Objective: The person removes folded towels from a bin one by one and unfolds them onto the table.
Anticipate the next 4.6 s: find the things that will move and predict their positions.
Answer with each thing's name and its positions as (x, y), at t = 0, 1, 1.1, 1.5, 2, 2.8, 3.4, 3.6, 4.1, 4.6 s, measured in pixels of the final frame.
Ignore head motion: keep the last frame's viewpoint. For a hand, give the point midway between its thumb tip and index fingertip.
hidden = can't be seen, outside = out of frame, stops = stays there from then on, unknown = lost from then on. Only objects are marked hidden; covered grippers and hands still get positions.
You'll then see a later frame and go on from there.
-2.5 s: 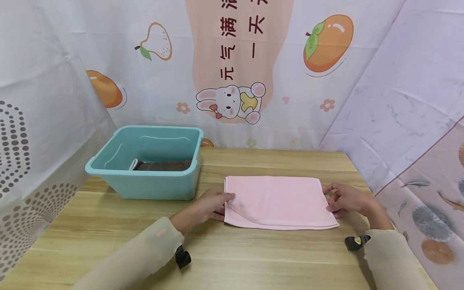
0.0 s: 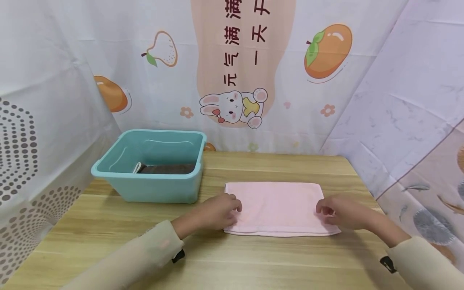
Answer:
pink towel: (278, 209) (278, 211) (278, 211) (279, 211) (279, 211) (279, 202) (278, 194) stops
left hand: (236, 219) (227, 227) (228, 226) (228, 227) (232, 211) (232, 168) (233, 150) stops
right hand: (322, 220) (335, 238) (335, 237) (332, 235) (334, 224) (328, 177) (320, 154) (320, 149) (312, 146) (307, 152)

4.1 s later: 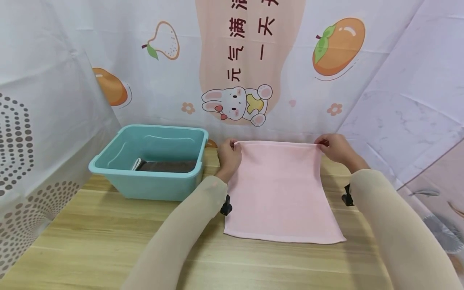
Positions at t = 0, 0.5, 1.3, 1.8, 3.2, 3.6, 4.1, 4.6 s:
left hand: (236, 143) (236, 146) (233, 148) (230, 149) (242, 134) (243, 131) (239, 129) (217, 136)
right hand: (317, 146) (312, 151) (307, 153) (309, 156) (317, 145) (313, 140) (293, 141) (262, 149)

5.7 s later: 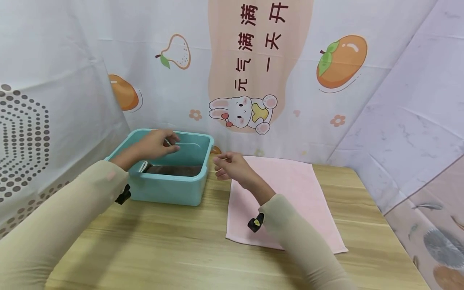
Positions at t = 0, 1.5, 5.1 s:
left hand: (176, 145) (184, 160) unknown
right hand: (211, 160) (200, 163) (201, 164)

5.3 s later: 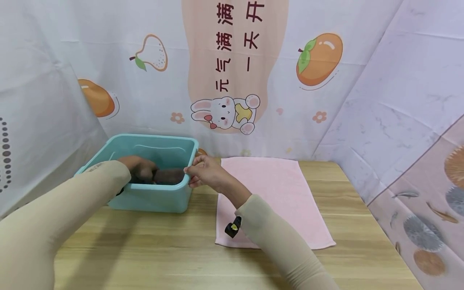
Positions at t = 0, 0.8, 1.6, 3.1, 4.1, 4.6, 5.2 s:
brown embroidered towel: hidden (147, 166) (139, 138) (225, 151) (239, 170) (236, 191) (235, 197)
right hand: (183, 169) (182, 169) (183, 169) (243, 177) (269, 204) stops

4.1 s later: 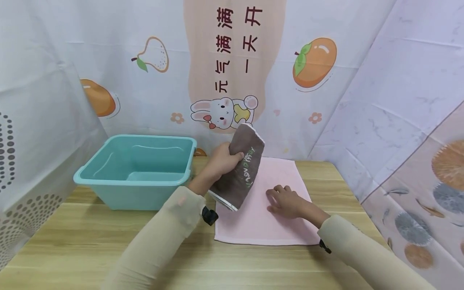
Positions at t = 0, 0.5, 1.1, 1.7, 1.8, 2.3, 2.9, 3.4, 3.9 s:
brown embroidered towel: (238, 168) (235, 189) (234, 195) stops
left hand: (238, 153) (232, 172) (226, 185) (219, 196) (219, 196) (215, 204) (213, 195) (218, 192) (217, 187)
right hand: (267, 202) (267, 202) (267, 202) (267, 201) (267, 201) (266, 201) (255, 191) (240, 190) (239, 188)

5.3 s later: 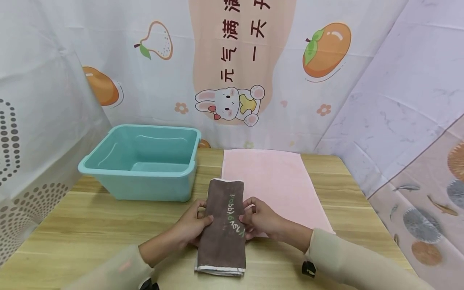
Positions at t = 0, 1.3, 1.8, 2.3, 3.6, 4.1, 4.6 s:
brown embroidered towel: (223, 226) (222, 230) (223, 230) (245, 230) stops
left hand: (209, 215) (203, 229) (205, 229) (204, 229) (202, 234) (200, 241) (199, 242)
right hand: (239, 215) (207, 213) (232, 210) (280, 216) (214, 211) (200, 224) (209, 229)

